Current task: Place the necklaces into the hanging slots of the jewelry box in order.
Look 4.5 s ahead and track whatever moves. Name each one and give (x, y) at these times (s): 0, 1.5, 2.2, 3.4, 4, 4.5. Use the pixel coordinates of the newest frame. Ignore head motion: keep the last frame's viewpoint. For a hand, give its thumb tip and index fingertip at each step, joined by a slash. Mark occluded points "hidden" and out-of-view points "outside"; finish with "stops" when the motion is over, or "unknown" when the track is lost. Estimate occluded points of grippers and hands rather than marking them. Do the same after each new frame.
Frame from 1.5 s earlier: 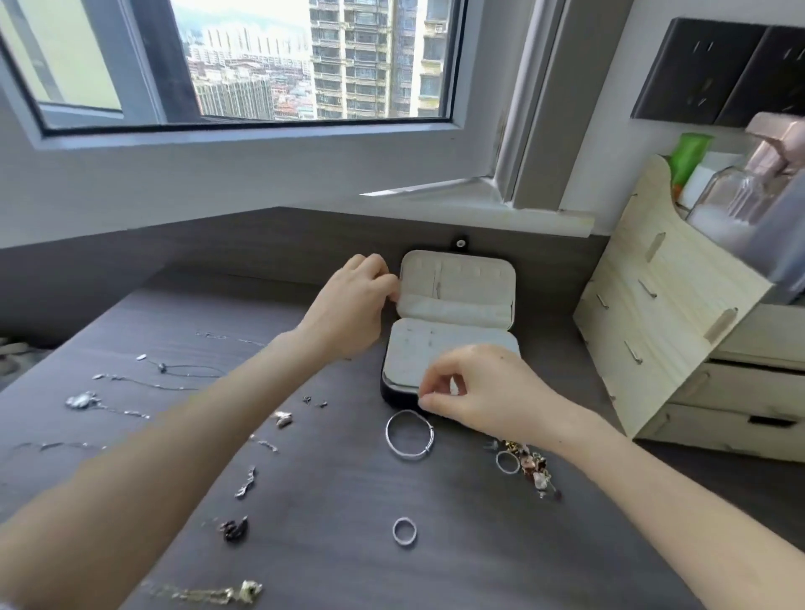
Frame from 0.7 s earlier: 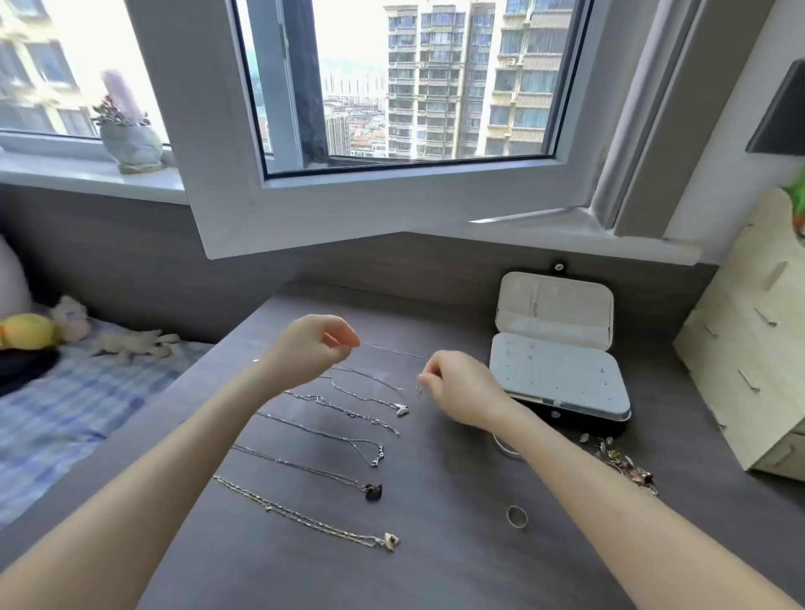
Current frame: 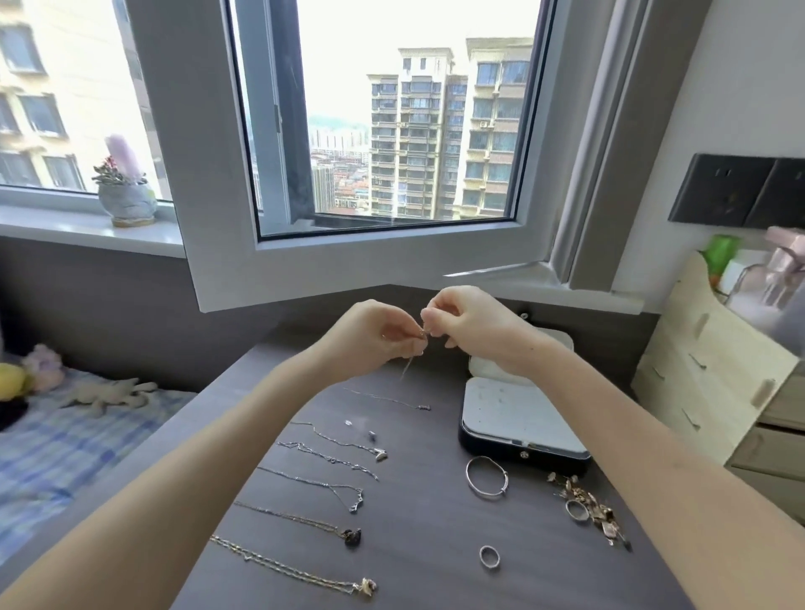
thin silver necklace with small bead: (410, 360) (532, 388) (562, 320) (516, 356) (524, 345) (516, 360)
left hand: (423, 346)/(423, 345) (540, 320)/(538, 332) (491, 328)/(515, 328) (512, 327)/(512, 330) (507, 342)/(503, 346) (492, 365)/(504, 355)
right hand: (423, 307)/(422, 326) (565, 297)/(563, 307) (564, 229)/(561, 244) (524, 327)/(517, 336) (536, 334)/(543, 345) (525, 349)/(519, 342)

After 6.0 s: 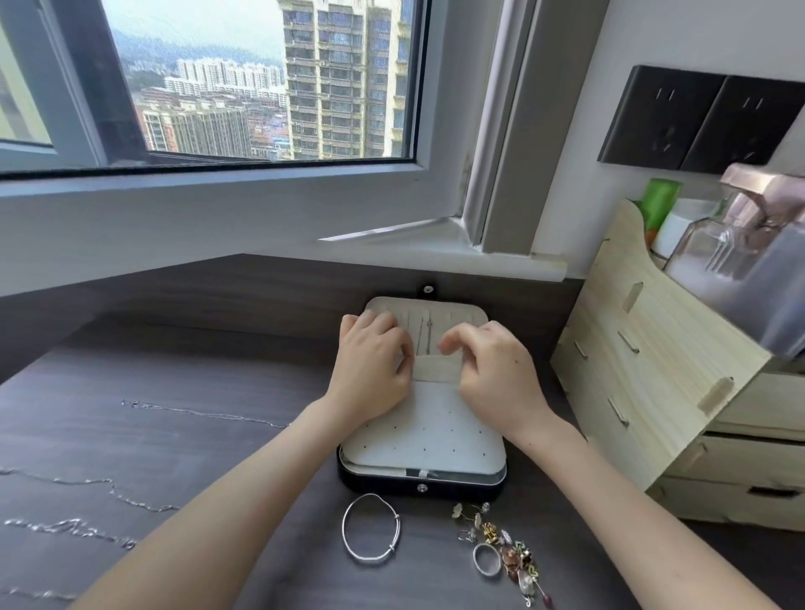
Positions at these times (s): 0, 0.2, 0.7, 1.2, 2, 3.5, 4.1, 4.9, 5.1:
fine silver chain necklace: (201, 413) (201, 413) (249, 422) (237, 408) (240, 508) outside outside outside outside
left hand: (403, 356)/(403, 360) (387, 344)/(397, 343) (234, 384)/(251, 388) (263, 411)/(273, 403) (308, 428)/(322, 432) (405, 450)/(414, 449) (447, 511)/(443, 521) (496, 539)/(475, 539) (461, 524)/(460, 566)
right hand: (470, 355)/(440, 346) (433, 376)/(418, 378) (302, 406)/(310, 400) (287, 395)/(288, 402) (333, 376)/(305, 386) (402, 396)/(367, 396) (433, 515)/(418, 489) (457, 485)/(461, 513) (434, 471)/(440, 507)

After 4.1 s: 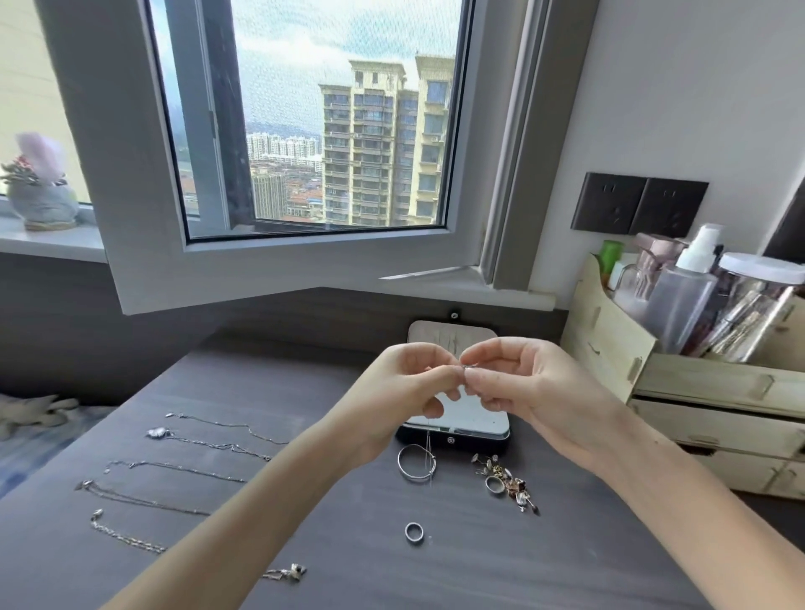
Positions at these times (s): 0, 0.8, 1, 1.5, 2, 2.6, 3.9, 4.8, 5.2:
fine silver chain necklace: (429, 434) (463, 410) (451, 437) (459, 462) (466, 454) (514, 395) (500, 315) (476, 349) (469, 346)
left hand: (466, 374)/(464, 387) (486, 380)/(478, 390) (473, 389)/(472, 409) (465, 394)/(489, 394) (474, 392)/(468, 395) (406, 349)/(399, 362) (446, 334)/(459, 336) (460, 361)/(458, 370) (464, 324)/(463, 325)
right hand: (460, 377)/(454, 369) (471, 373)/(473, 383) (461, 365)/(463, 381) (464, 340)/(468, 353) (460, 344)/(462, 352) (547, 377)/(544, 383) (493, 252)/(492, 267) (468, 326)/(466, 336) (467, 326)/(465, 330)

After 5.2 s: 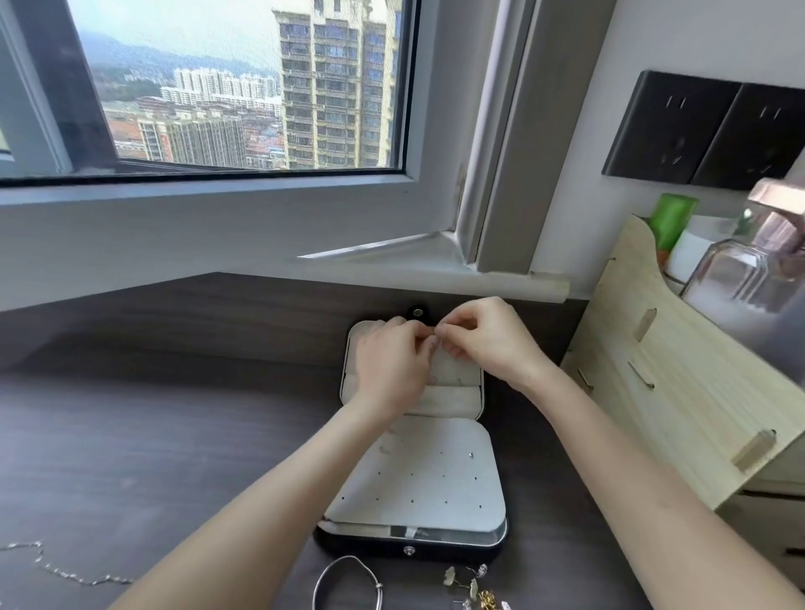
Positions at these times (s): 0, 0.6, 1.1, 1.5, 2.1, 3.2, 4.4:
necklace with small gold pendant: (50, 566) (50, 566) (50, 566) (50, 566) (50, 566) (104, 568) (163, 523)
left hand: (434, 325)/(432, 324) (420, 330)/(411, 345) (411, 395)/(402, 395) (396, 403)/(405, 396) (369, 420)/(401, 400) (82, 575)/(120, 571) (145, 549)/(120, 575)
right hand: (438, 329)/(434, 335) (462, 338)/(461, 344) (476, 347)/(464, 338) (488, 357)/(488, 356) (496, 361)/(488, 344) outside (162, 502)/(167, 521)

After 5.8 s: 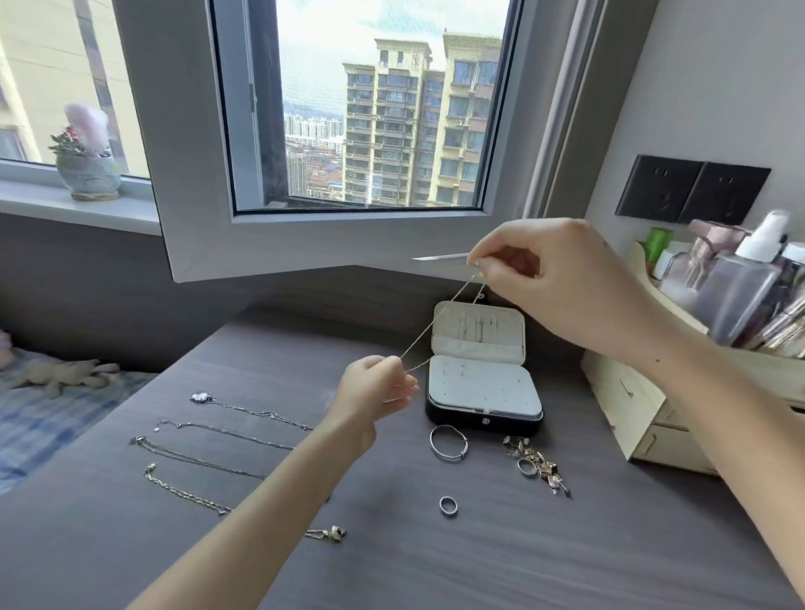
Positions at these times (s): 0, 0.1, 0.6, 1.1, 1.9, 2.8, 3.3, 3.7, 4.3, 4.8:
necklace with small gold pendant: (438, 327) (439, 330) (469, 356) (484, 448) (498, 472) (513, 477) (495, 477) (500, 472) (508, 445) (536, 322)
left hand: (395, 376)/(404, 378) (393, 374)/(399, 376) (421, 364)/(430, 359) (425, 344)/(426, 352) (523, 400)/(514, 414) (505, 417)/(511, 407) (501, 384)/(498, 398) (514, 364)/(512, 375) (496, 337)/(498, 349) (505, 311)/(511, 307)
right hand: (476, 260)/(459, 265) (488, 266)/(470, 272) (525, 312)/(514, 324) (527, 487)/(517, 490) (507, 405)/(504, 409) (551, 414)/(554, 414) (520, 418)/(521, 408) (517, 402)/(523, 418) (544, 356)/(541, 373) (537, 225)/(544, 247)

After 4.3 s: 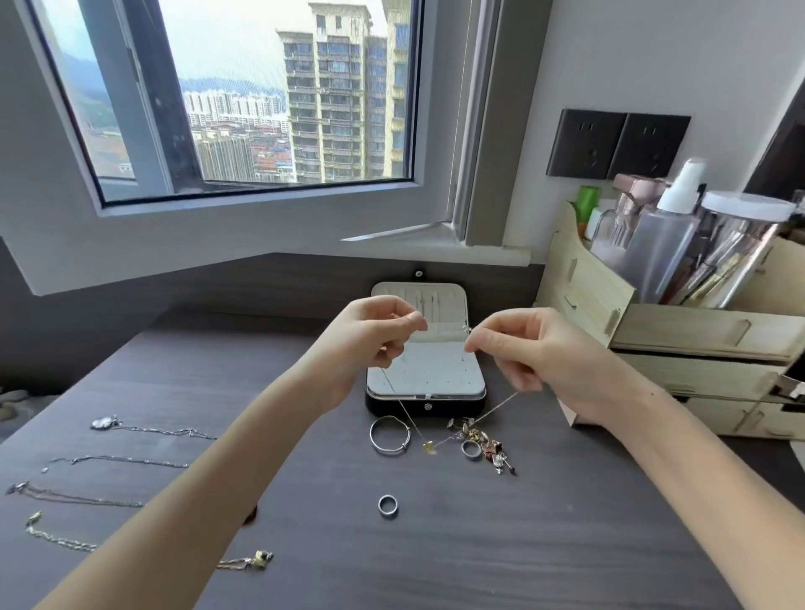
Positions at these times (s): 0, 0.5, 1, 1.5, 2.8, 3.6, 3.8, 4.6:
necklace with small gold pendant: (434, 438) (464, 300) (457, 263) (464, 277) (452, 302) (455, 306) (454, 308) hidden
left hand: (420, 319)/(424, 332) (435, 287)/(440, 283) (429, 322)/(442, 318) (437, 347)/(446, 340) (432, 347)/(442, 333) (435, 350)/(444, 307) (434, 355)/(444, 320) (315, 310)/(336, 308)
right hand: (466, 335)/(466, 354) (456, 191)/(465, 215) (465, 187)/(460, 191) (467, 229)/(464, 233) (452, 281)/(467, 278) (456, 308)/(453, 279) (456, 309)/(454, 283) (397, 315)/(385, 314)

